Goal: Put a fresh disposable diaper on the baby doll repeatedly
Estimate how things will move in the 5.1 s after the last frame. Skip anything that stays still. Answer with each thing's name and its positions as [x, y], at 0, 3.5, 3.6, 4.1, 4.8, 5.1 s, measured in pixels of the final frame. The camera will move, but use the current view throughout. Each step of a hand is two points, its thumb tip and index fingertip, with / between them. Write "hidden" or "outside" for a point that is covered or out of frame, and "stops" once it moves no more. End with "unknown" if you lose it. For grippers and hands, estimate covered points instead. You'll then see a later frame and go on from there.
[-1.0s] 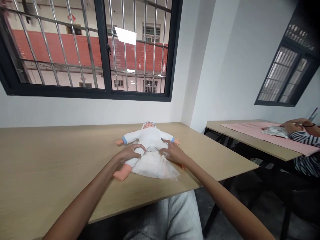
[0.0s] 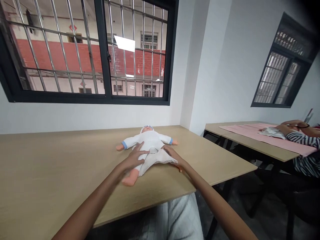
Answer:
white disposable diaper: [155, 158] [152, 142] stops
right hand: [163, 157]/[158, 151] [163, 140]/[162, 142] [163, 140]/[162, 142] [160, 137]/[159, 139] [162, 136]/[163, 141] [161, 138]/[162, 141]

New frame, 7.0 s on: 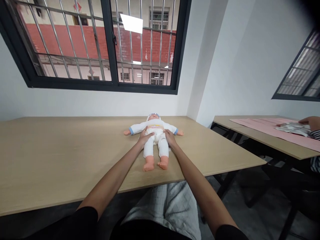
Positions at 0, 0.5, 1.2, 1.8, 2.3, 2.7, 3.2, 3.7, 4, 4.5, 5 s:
white disposable diaper: [155, 133] [154, 135] [153, 138] [151, 138] stops
right hand: [165, 131]/[163, 133] [163, 133]/[162, 135] [167, 138]/[166, 137] [164, 145]/[163, 144] [165, 144]/[166, 139] [166, 145]/[164, 139] [168, 139]/[168, 135] [169, 139]/[169, 134] stops

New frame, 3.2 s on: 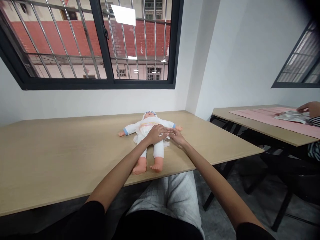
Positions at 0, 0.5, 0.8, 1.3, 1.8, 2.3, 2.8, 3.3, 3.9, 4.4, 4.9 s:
left hand: [168, 134]/[168, 134] [168, 135]/[166, 137] [168, 135]/[166, 137] [167, 132]/[165, 137] [168, 134]/[168, 132] [164, 131]/[166, 132] [164, 131]/[165, 134] [164, 132]/[165, 134] [167, 136]/[165, 134] [163, 131]/[164, 133] [162, 130]/[162, 131]
right hand: [167, 134]/[167, 130] [167, 134]/[168, 128] [168, 133]/[168, 128] [170, 133]/[170, 127] [169, 133]/[169, 126] [170, 132]/[170, 126] [165, 143]/[162, 136] [163, 143]/[162, 141] [167, 132]/[166, 133] [169, 132]/[168, 130] [170, 132]/[171, 129]

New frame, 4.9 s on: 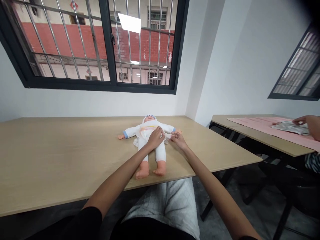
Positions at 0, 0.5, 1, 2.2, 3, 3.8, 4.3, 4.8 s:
left hand: [163, 134]/[163, 136] [163, 135]/[164, 136] [167, 133]/[167, 134] [166, 135]/[169, 138] [166, 136]/[167, 136] [169, 137]/[167, 139] [167, 138]/[169, 139] [170, 140]/[165, 132]
right hand: [171, 137]/[172, 134] [174, 134]/[175, 133] [175, 135]/[177, 135] [174, 134]/[177, 134] [173, 131]/[176, 132] [169, 125]/[170, 121] [157, 128]/[155, 125] [175, 126]/[175, 127]

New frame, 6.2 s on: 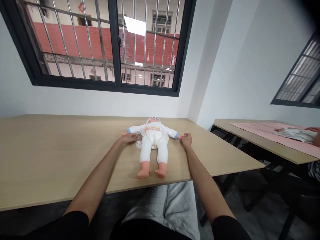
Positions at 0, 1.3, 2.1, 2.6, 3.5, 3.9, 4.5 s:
left hand: [140, 141]/[139, 139] [137, 131]/[137, 130] [140, 127]/[137, 128] [150, 129]/[150, 130] [150, 132]/[153, 129] stops

